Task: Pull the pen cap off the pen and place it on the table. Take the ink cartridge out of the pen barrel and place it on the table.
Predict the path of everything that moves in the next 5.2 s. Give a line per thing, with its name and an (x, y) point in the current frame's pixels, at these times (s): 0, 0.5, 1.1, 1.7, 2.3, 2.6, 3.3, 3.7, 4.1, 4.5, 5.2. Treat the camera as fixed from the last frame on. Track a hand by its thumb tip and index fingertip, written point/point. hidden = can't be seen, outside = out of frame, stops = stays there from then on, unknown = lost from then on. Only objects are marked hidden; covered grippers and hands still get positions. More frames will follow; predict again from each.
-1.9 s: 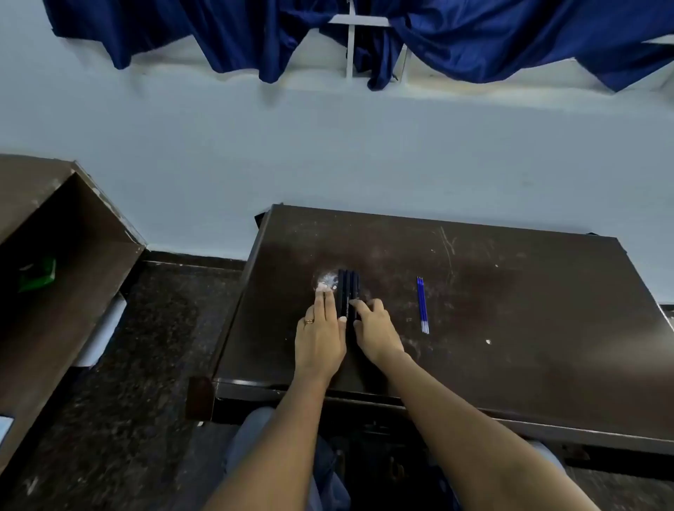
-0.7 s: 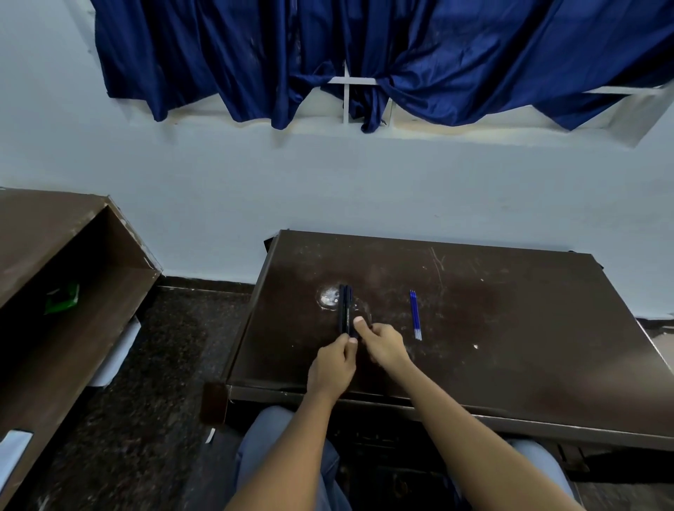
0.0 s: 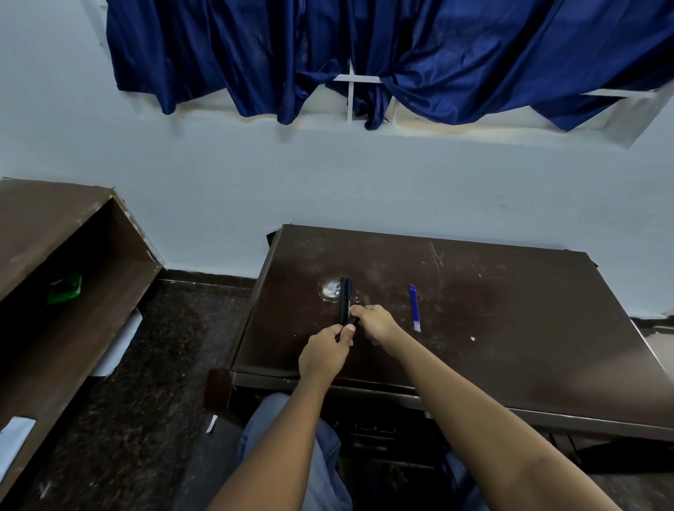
dark pen barrel: (345, 329) (337, 322) (337, 319) (347, 311) (348, 305) (349, 305) (347, 299) (348, 302) (344, 312) (344, 305) (338, 292)
blue-tipped pen grip section: hidden (339, 316) (341, 314) (354, 301) (354, 294) (355, 294) (352, 291) (357, 288) (367, 294) (368, 323) (368, 323)
blue ink cartridge: hidden hidden hidden hidden hidden hidden hidden (351, 288) (348, 289) (346, 285) (347, 253)
left hand: (349, 323)/(350, 347) (335, 329)/(346, 335) (342, 319)/(346, 322) (343, 313)/(352, 334) (344, 307)/(359, 325) (347, 306)/(361, 323) (349, 299)/(357, 306) (347, 300)/(356, 303) (338, 311)/(351, 313) (340, 301)/(352, 304) (331, 293)/(342, 292)
right hand: (354, 308)/(356, 322) (367, 318)/(370, 317) (347, 300)/(353, 324) (344, 301)/(345, 323) (353, 301)/(347, 298) (352, 300)/(346, 298) (354, 291)/(342, 281) (357, 291)/(347, 280) (369, 299)/(367, 295) (351, 292)/(352, 299) (358, 259)/(352, 259)

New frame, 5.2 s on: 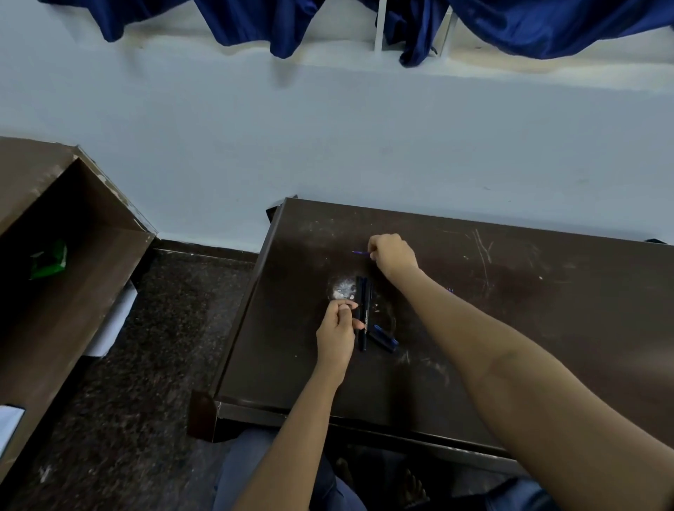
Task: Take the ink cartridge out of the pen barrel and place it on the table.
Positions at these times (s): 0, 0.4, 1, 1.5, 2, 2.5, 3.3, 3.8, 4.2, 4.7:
dark pen barrel: (353, 306) (351, 304) (363, 313) (379, 322) (382, 330) (375, 333) (357, 329) (364, 326) (379, 331) (397, 370)
blue-tipped pen grip section: (386, 336) (386, 336) (386, 336) (386, 336) (386, 336) (386, 336) (380, 326) (401, 269) (429, 263) (450, 284)
blue ink cartridge: (366, 253) (364, 259) (375, 265) stops
blue ink cartridge: (449, 310) (449, 310) (447, 313) (446, 315) (425, 281) (383, 290) (364, 301) (370, 289) (386, 278) (399, 293)
left hand: (344, 306)/(359, 307) (345, 303)/(360, 305) (361, 316)/(374, 312) (376, 326)/(389, 320) (376, 330)/(394, 330) (369, 332)/(383, 326) (352, 333)/(372, 330) (357, 326)/(376, 322) (370, 329)/(394, 321) (386, 361)/(413, 367)
right hand: (380, 253)/(373, 253) (377, 257)/(372, 256) (435, 271)/(440, 269) (446, 329)/(459, 332) (428, 293)/(421, 301) (387, 324)/(376, 314) (387, 336)/(394, 330) (399, 277)/(391, 276) (427, 277)/(418, 279) (453, 311)/(440, 311)

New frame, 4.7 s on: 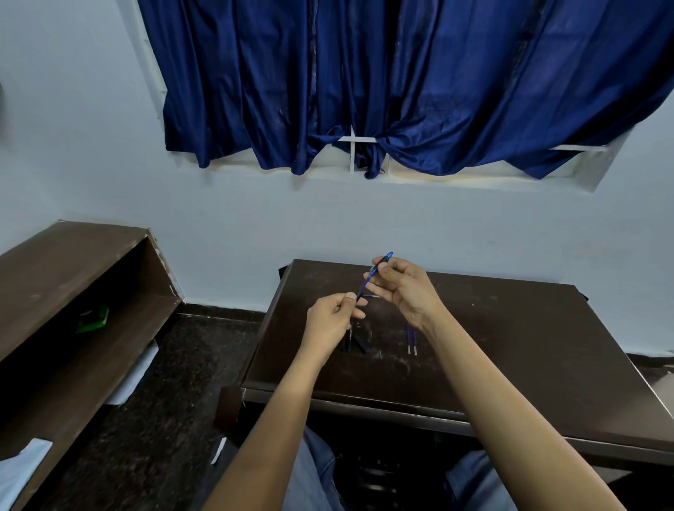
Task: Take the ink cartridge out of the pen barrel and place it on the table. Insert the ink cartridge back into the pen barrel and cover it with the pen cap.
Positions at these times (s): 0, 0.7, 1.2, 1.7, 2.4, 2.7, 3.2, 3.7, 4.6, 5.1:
dark pen barrel: (356, 298) (352, 307) (361, 300) (359, 306) (360, 311) (365, 307) (365, 311) (355, 332) (337, 326) (334, 332)
blue-tipped pen grip section: (380, 263) (377, 281) (378, 284) (379, 286) (379, 295) (379, 293) (378, 294) (372, 297) (344, 311) (341, 319)
left hand: (350, 290)/(364, 300) (365, 305)/(361, 299) (355, 289)/(357, 299) (349, 292)/(361, 307) (357, 297)/(361, 314) (362, 304)/(359, 309) (358, 305)/(372, 320) (363, 314)/(375, 326) (331, 331)/(343, 336) (330, 336)/(340, 341)
right hand: (377, 266)/(371, 265) (373, 286)/(366, 282) (373, 286)/(367, 283) (374, 289)/(367, 287) (373, 297)/(366, 297) (373, 296)/(366, 296) (372, 297)/(369, 301) (369, 295)/(364, 289) (363, 336)/(366, 328) (373, 341)/(369, 341)

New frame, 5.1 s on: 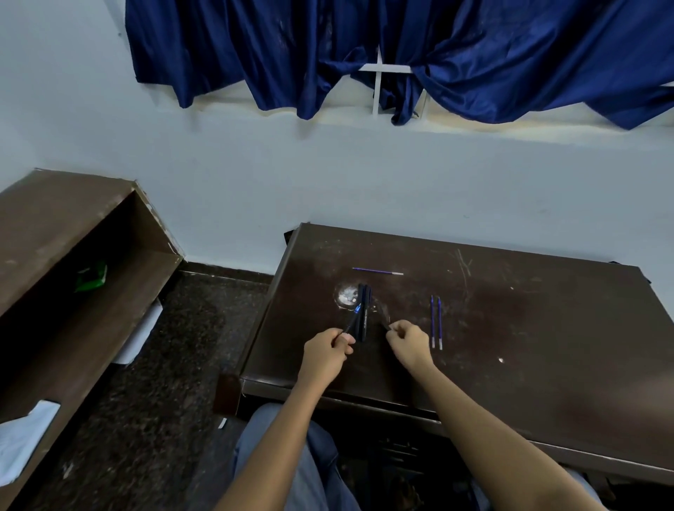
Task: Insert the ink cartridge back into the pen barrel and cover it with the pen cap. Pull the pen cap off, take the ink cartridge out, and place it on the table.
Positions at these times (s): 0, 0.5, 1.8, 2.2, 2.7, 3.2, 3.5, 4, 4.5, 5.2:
dark pen barrel: (347, 330) (355, 336) (361, 359) (373, 342) (393, 315) (393, 313) stops
dark pen cap: (385, 325) (398, 305) (380, 339) (384, 323) (394, 299) stops
dark pen barrel: (365, 313) (365, 313) (365, 313) (365, 313) (365, 313) (365, 313) (366, 312) (370, 324) (365, 330) (363, 376)
dark pen cap: (366, 294) (366, 294) (366, 294) (366, 294) (366, 294) (366, 294) (367, 292) (373, 309) (367, 309) (373, 354)
left hand: (342, 333)/(354, 339) (348, 337)/(360, 341) (350, 357)/(355, 357) (368, 356)/(375, 356) (364, 359)/(371, 356) (363, 358)/(370, 355) (361, 355)/(368, 353) (346, 349)/(356, 348) (358, 347)/(370, 359) (375, 371)/(364, 398)
right hand: (392, 334)/(388, 332) (406, 302)/(398, 300) (374, 338)/(369, 343) (367, 341)/(376, 344) (390, 313)/(391, 315) (395, 306)/(395, 309) (367, 307)/(374, 308) (363, 340)/(370, 344) (381, 329)/(386, 354) (378, 345)/(389, 368)

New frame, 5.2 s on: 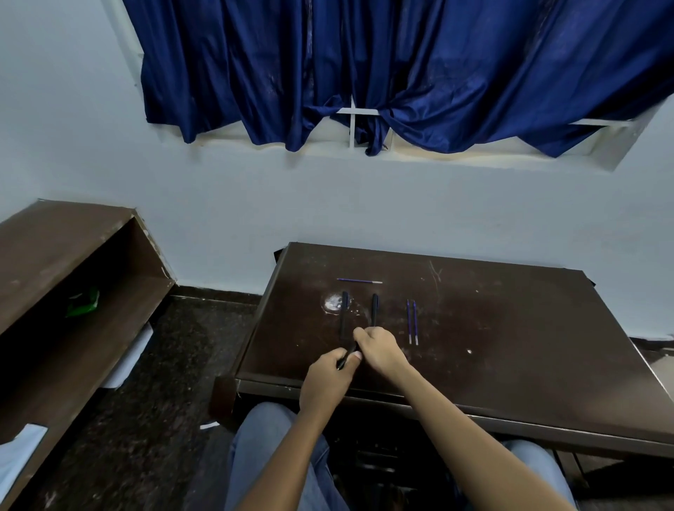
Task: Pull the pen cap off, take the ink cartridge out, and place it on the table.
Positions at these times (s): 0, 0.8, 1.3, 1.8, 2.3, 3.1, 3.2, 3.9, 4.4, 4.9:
dark pen barrel: (347, 357) (335, 345) (335, 341) (344, 336) (346, 340) (347, 336) (349, 336) (350, 335) (343, 342) (331, 338)
blue-tipped pen grip section: hidden (339, 337) (338, 332) (350, 324) (353, 323) (354, 323) (356, 324) (356, 324) (375, 290) (360, 315)
blue ink cartridge: hidden hidden hidden hidden hidden hidden hidden hidden (346, 325) (332, 313)
left hand: (356, 351)/(347, 374) (333, 346)/(345, 356) (334, 342)/(345, 349) (341, 336)/(348, 356) (346, 330)/(354, 349) (347, 334)/(360, 351) (350, 336)/(361, 350) (349, 335)/(362, 349) (342, 343)/(354, 352) (331, 338)/(344, 342)
right hand: (358, 332)/(368, 348) (361, 335)/(362, 329) (345, 308)/(351, 337) (338, 321)/(354, 343) (345, 316)/(355, 333) (351, 325)/(345, 320) (352, 327)/(346, 320) (350, 330)/(343, 324) (373, 295)/(369, 285) (365, 321)/(361, 317)

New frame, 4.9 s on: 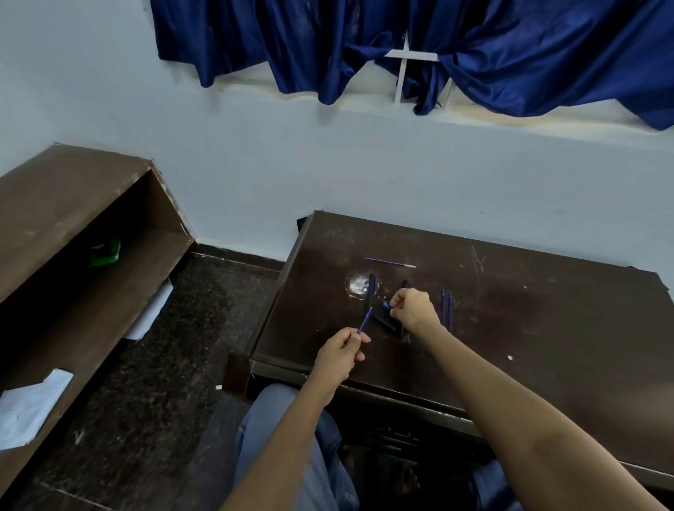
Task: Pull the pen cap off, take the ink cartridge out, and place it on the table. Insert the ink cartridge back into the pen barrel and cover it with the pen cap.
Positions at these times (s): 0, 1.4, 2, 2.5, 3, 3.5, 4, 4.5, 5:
dark pen barrel: (357, 335) (355, 320) (350, 315) (352, 316) (359, 318) (371, 323) (367, 324) (369, 330) (365, 324)
blue ink cartridge: (364, 320) (395, 246) (380, 248) (379, 252) (387, 253) (393, 259) stops
blue ink cartridge: (451, 313) (451, 313) hidden hidden hidden (451, 315) (447, 295) (398, 298) (381, 303)
left hand: (356, 335)/(370, 340) (357, 318)/(370, 323) (350, 313)/(363, 317) (353, 314)/(366, 318) (360, 317)/(373, 319) (372, 319)/(387, 326) (364, 318)/(381, 326) (368, 323)/(385, 331) (363, 321)/(378, 325)
right hand: (394, 313)/(391, 309) (403, 256)/(389, 255) (393, 256)/(381, 254) (390, 261)/(379, 257) (411, 265)/(401, 260) (448, 320)/(456, 325) (437, 302)/(434, 312) (384, 310)/(384, 310) (377, 326)/(368, 320)

